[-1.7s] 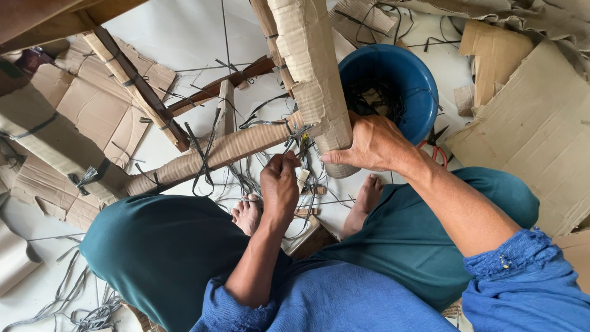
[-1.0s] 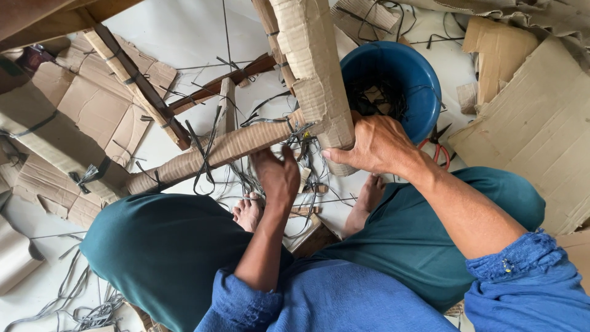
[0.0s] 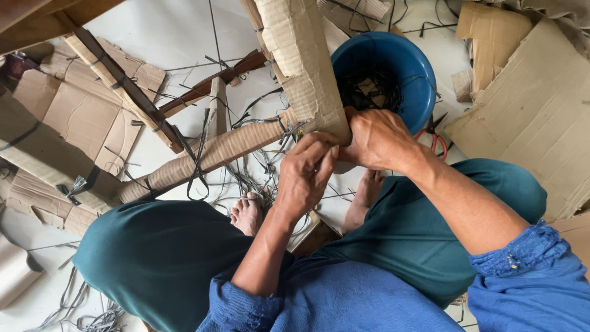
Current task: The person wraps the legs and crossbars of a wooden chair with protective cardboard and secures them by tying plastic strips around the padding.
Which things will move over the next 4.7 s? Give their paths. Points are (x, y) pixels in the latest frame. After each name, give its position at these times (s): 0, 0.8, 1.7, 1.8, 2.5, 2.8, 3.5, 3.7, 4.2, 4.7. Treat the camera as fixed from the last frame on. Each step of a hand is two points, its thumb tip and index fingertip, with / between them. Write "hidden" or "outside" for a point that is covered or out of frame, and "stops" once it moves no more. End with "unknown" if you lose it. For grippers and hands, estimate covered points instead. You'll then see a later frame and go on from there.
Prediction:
dark grey plastic tying strip: (330, 145) (342, 132) (351, 141) (350, 139) (340, 138) (343, 141) (347, 141) (347, 144) (345, 142) (347, 135)
left hand: (338, 146)/(337, 158) (341, 149)/(348, 141) (350, 147)/(355, 144) (347, 143)/(352, 141) (346, 135)/(351, 134) (344, 136)/(349, 134) (342, 135)/(345, 130) (343, 134)/(345, 129) (335, 137)/(339, 128) (337, 149)/(341, 140)
right hand: (327, 149)/(350, 131) (337, 156)/(346, 167) (355, 134)/(357, 144) (356, 134)/(359, 147) (339, 160)/(346, 127) (348, 141)/(356, 150) (354, 144)/(358, 155) (350, 155)/(356, 160) (346, 143)/(350, 149) (356, 138)/(347, 125)

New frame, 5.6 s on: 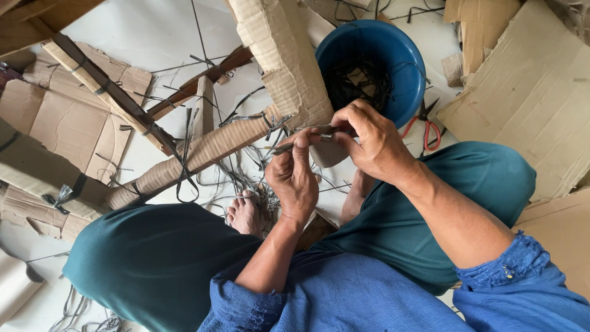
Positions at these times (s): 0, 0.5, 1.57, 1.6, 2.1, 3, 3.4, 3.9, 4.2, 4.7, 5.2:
dark grey plastic tying strip: (323, 131) (315, 134) (315, 145) (315, 144) (312, 140) (296, 137) (310, 149) (318, 134) (325, 131) (339, 126) (309, 121)
left hand: (301, 136)/(310, 129) (277, 137)/(295, 136) (283, 132)/(300, 149) (282, 133)/(299, 149) (274, 138)/(290, 159) (300, 147)/(309, 168) (300, 154)/(311, 158) (321, 138)/(318, 122) (321, 134)/(319, 127) (332, 133)/(337, 123) (328, 135)/(334, 139)
right hand: (335, 133)/(333, 122) (332, 129)/(337, 128) (327, 82)/(299, 114) (327, 82)/(300, 113) (383, 118)/(351, 122) (303, 153)/(291, 137) (310, 143)/(303, 146) (321, 132)/(313, 134) (330, 126)/(326, 121) (327, 148)/(328, 142) (311, 154)/(306, 126)

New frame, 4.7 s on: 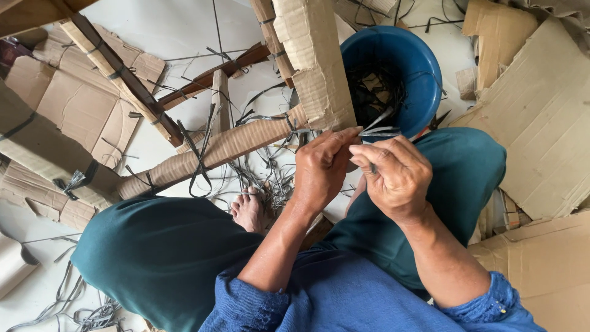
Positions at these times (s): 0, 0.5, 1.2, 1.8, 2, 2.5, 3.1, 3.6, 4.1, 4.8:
dark grey plastic tying strip: (363, 134) (334, 127) (357, 139) (355, 135) (356, 137) (359, 135) (357, 139) stops
left hand: (353, 140)/(360, 130) (349, 142)/(353, 146) (348, 133)/(352, 150) (347, 134)/(347, 153) (349, 129)/(355, 143) (345, 126)/(356, 136) (347, 127)/(356, 141) (346, 128)/(355, 138) (349, 128)/(359, 141) (342, 127)/(354, 141)
right hand: (350, 155)/(351, 149) (339, 161)/(332, 132) (360, 146)/(361, 155) (360, 135)/(359, 155) (363, 147)/(360, 161) (362, 143)/(362, 155) (355, 139)/(358, 128) (363, 142)/(363, 140) (365, 144)/(366, 150) (356, 146)/(360, 167)

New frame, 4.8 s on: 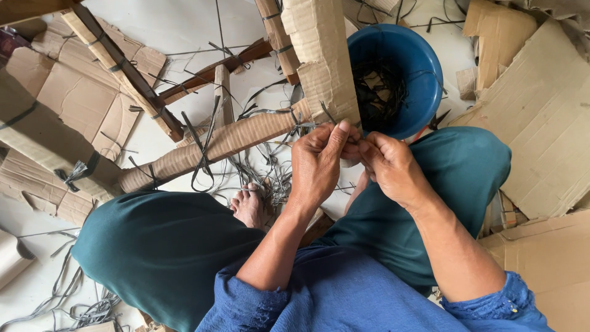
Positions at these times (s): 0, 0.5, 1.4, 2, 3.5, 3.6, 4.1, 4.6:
left hand: (347, 122)/(359, 137) (353, 137)/(356, 147) (344, 129)/(339, 148) (351, 116)/(357, 131) (366, 151)/(370, 143) (365, 149)/(369, 145) (364, 151)/(367, 148) (362, 155)/(368, 149)
right hand: (359, 142)/(363, 163) (358, 134)/(369, 148) (371, 125)/(362, 135) (377, 134)/(372, 147) (367, 128)/(353, 123) (367, 121)/(355, 119) (362, 124)/(367, 129) (359, 128)/(364, 135)

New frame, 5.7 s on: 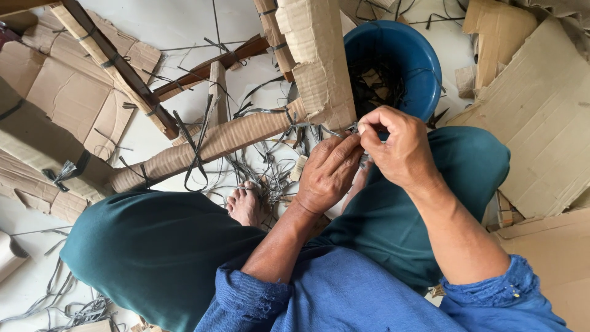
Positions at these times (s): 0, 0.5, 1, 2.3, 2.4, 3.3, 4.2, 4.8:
dark grey plastic tying strip: (350, 128) (344, 127) (351, 125) (344, 125) (339, 128) (354, 121) (363, 113) (370, 100)
left hand: (360, 154)/(364, 147) (355, 154)/(360, 148) (357, 153)/(362, 147) (328, 136)/(333, 143) (324, 135)/(332, 147) (343, 142)/(348, 144) (361, 116)/(359, 120) (373, 107)/(362, 102)
right hand: (363, 125)/(359, 127) (345, 130)/(355, 129) (365, 120)/(360, 124) (384, 86)/(383, 103) (365, 103)/(365, 125) (374, 81)/(375, 98) (377, 89)/(374, 103) (383, 102)/(376, 109)

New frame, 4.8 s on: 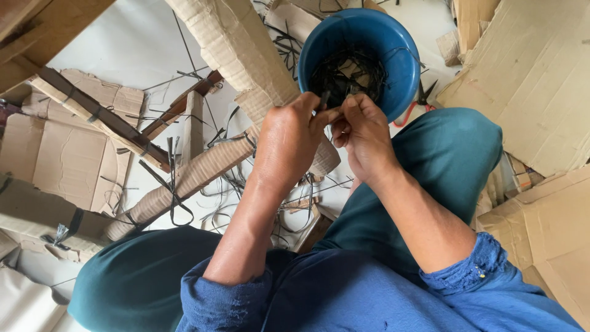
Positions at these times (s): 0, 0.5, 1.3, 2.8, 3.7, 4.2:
dark grey plastic tying strip: (330, 105) (345, 107) (327, 104) (323, 109) (319, 111) (314, 118)
left hand: (330, 115)/(320, 111) (321, 127)/(336, 118) (325, 124)/(327, 125) (322, 121)/(323, 123) (321, 140)/(311, 107) (320, 143)/(310, 113)
right hand: (347, 102)/(341, 111) (351, 100)/(344, 113) (339, 109)/(331, 102) (326, 126)/(325, 117) (323, 124)/(327, 117) (322, 131)/(314, 123)

